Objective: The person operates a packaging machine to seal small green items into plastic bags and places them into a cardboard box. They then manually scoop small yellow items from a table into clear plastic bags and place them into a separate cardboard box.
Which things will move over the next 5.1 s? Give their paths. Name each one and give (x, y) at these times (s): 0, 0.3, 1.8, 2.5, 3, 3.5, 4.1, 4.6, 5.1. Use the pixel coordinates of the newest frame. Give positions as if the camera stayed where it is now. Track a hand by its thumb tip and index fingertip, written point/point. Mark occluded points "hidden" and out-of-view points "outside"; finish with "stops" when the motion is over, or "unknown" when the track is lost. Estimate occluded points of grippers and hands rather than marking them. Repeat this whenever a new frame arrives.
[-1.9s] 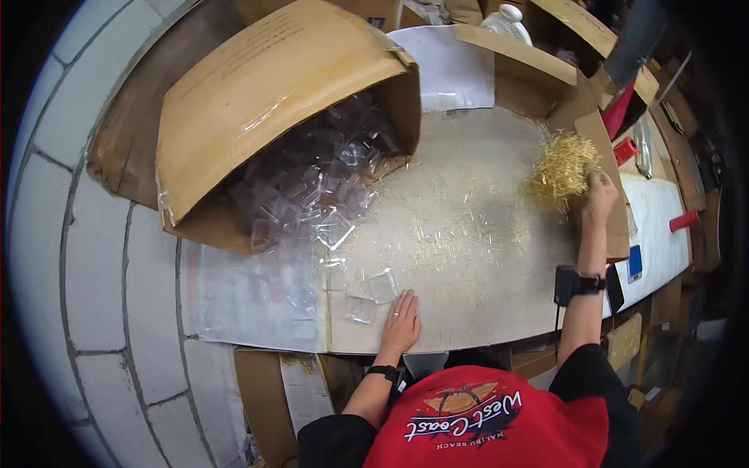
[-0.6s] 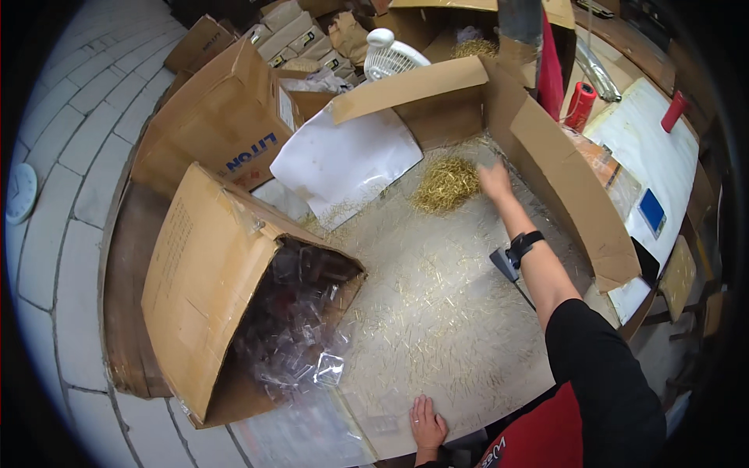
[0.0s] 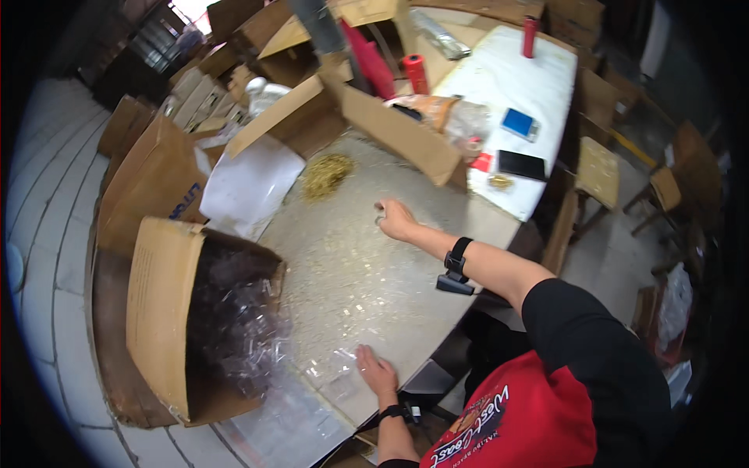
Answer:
left hand: (382, 362)/(367, 348) (404, 330)/(399, 326) (587, 201)/(587, 199) (585, 171)/(578, 158) (664, 174)/(661, 174) (699, 200)/(698, 201) (704, 220)/(703, 222) (696, 221)/(695, 224) (698, 244)/(695, 248)
right hand: (384, 219)/(380, 208) (454, 246)/(448, 244) (584, 229)/(580, 230) (644, 329)/(642, 330) (673, 329)/(672, 328) (684, 289)/(682, 289) (688, 255)/(689, 259) (691, 257)/(691, 261) (692, 247)/(693, 250)

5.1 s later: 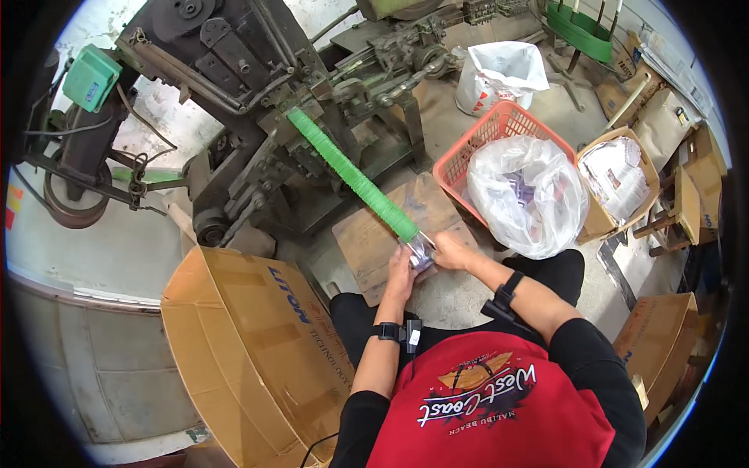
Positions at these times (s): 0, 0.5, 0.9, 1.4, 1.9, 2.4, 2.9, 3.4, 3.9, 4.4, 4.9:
stack of blue and white label cards: (419, 252) (396, 255) (403, 251) (397, 247) stops
clear plastic box tray: (419, 252) (441, 246) (454, 242) (427, 266) (384, 267) (419, 255) (415, 246) (450, 281) (181, 308) (274, 322) (314, 283)
clear plastic box lid: (423, 248) (447, 243) (459, 241) (435, 262) (457, 232) (424, 190) (419, 195) (457, 222) hidden hidden hidden
batch of green paper clips: hidden hidden hidden hidden hidden (401, 225) (410, 241) (448, 285) (155, 330) (260, 327) (300, 287)
left hand: (408, 243)/(415, 241) (400, 243)/(401, 244) (383, 242)/(381, 235) (408, 252)/(426, 252) (366, 249)/(395, 248) (395, 241)/(419, 232) (394, 233)/(410, 225) (440, 257)/(454, 264) (165, 294)/(176, 297) (266, 322)/(265, 320) (302, 287)/(300, 286)
right hand: (433, 250)/(428, 243) (462, 252)/(458, 249) (470, 250)/(473, 249) (438, 264)/(437, 263) (475, 243)/(459, 225) (421, 220)/(397, 206) (422, 226)/(407, 218) (464, 226)/(457, 211) (434, 233)/(436, 221) (467, 209)/(469, 208) (469, 214)/(466, 209)

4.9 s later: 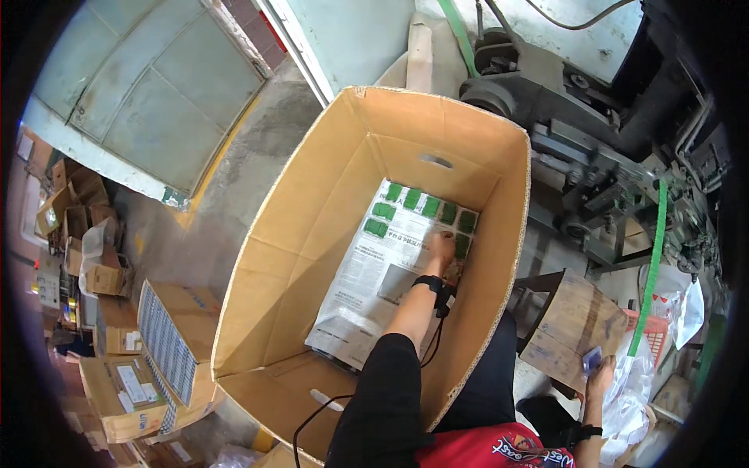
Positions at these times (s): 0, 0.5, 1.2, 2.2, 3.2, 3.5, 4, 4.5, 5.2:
clear plastic box tray: (456, 246) (428, 179) (645, 336) (595, 370) (423, 211) (433, 234) (404, 202) (681, 294) (563, 358)
batch of green paper clips: hidden hidden hidden (600, 373) (427, 212) (438, 236) stops
left hand: (447, 238)/(443, 233) (426, 181)/(430, 179) (661, 319)/(650, 311) (609, 348)/(608, 355) (432, 194)/(427, 202) (424, 230)/(427, 229) (413, 200)/(417, 195) (700, 291)/(689, 254) (574, 341)/(575, 340)
right hand: (600, 363)/(603, 359) (590, 357)/(592, 351) (646, 348)/(649, 339) (614, 376)/(618, 364) (597, 359)/(599, 354) (601, 363)/(602, 358) (595, 366)/(595, 359) (645, 348)/(644, 349) (640, 347)/(650, 318)

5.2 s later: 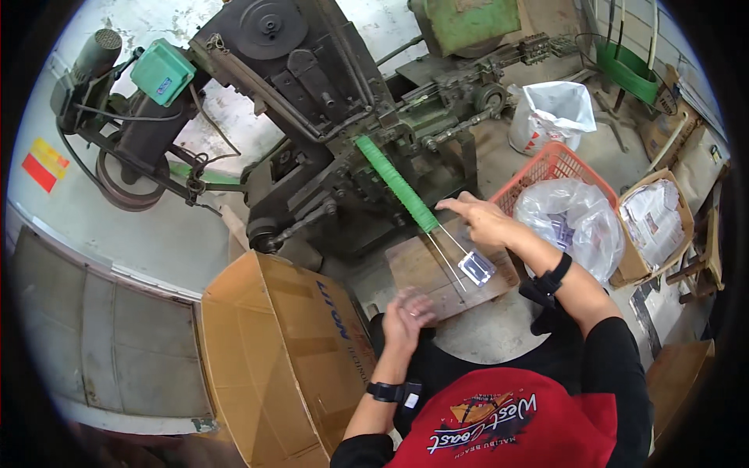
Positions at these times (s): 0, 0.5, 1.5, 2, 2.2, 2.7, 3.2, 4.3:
clear plastic box tray: (415, 308) (467, 278) (479, 334) (236, 307) (270, 325) (326, 321) (318, 327) (277, 321)
batch of green paper clips: hidden (459, 265) (468, 332) (210, 314) (251, 327) (311, 321) stops
left hand: (402, 294)/(416, 288) (451, 270)/(471, 264) (479, 307)/(489, 316) (228, 296)/(234, 297) (264, 318)/(267, 319) (322, 318)/(318, 319) (322, 326)/(317, 325) (275, 315)/(275, 310)
right hand: (474, 226)/(443, 209) (462, 241)/(451, 237) (504, 251)/(503, 243) (504, 252)/(506, 251) (508, 251)/(507, 248) (513, 257)/(509, 251) (509, 261)/(504, 250) (512, 255)/(506, 250)

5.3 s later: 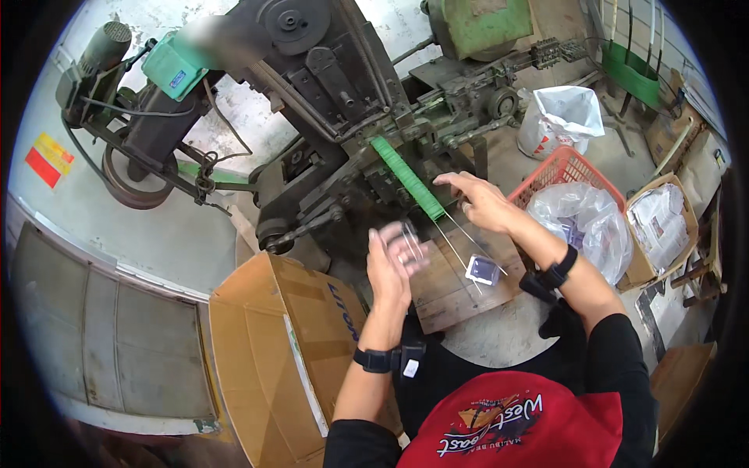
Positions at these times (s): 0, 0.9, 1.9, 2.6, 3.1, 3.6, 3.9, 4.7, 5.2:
clear plastic box tray: (404, 246) (479, 284) (254, 294) (323, 331) (312, 339) (319, 335) (320, 338) (259, 311) (385, 206)
batch of green paper clips: hidden (478, 279) (255, 293) (325, 330) (318, 329) (318, 328) (316, 328) (284, 332) (284, 332)
left hand: (378, 232)/(404, 228) (457, 271)/(479, 266) (246, 269)/(259, 277) (318, 336)/(316, 333) (319, 341)/(311, 333) (331, 334)/(325, 324) (331, 336)/(326, 326) (263, 305)/(258, 298) (386, 203)/(383, 191)
right hand: (466, 204)/(439, 185) (482, 260)/(469, 255) (505, 263)/(504, 252) (515, 255)/(515, 251) (517, 255)/(517, 254) (520, 258)/(515, 253) (518, 259)/(513, 254) (513, 242)/(511, 237) (412, 206)/(408, 207)

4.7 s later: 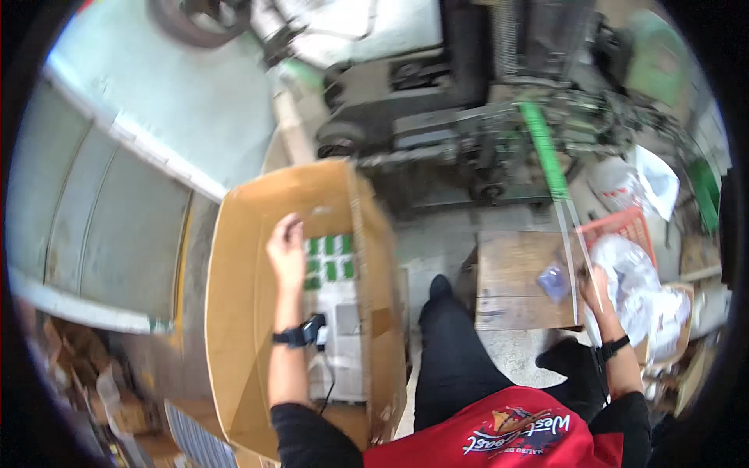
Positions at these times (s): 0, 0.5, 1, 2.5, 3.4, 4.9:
clear plastic box tray: (293, 234) (549, 187) (554, 309) (559, 273) (319, 310) (525, 275)
batch of green paper clips: hidden hidden (559, 236) (559, 273) (320, 304) hidden
left hand: (302, 228)/(298, 215) (558, 186)/(547, 168) (550, 289)/(564, 295) (574, 225)/(562, 244) (313, 306)/(315, 308) (518, 249)/(530, 257)
right hand: (585, 274)/(584, 268) (573, 204)/(566, 201) (571, 218)/(562, 210) (565, 287)/(569, 276) (574, 284)/(572, 277) (562, 168)/(546, 139)

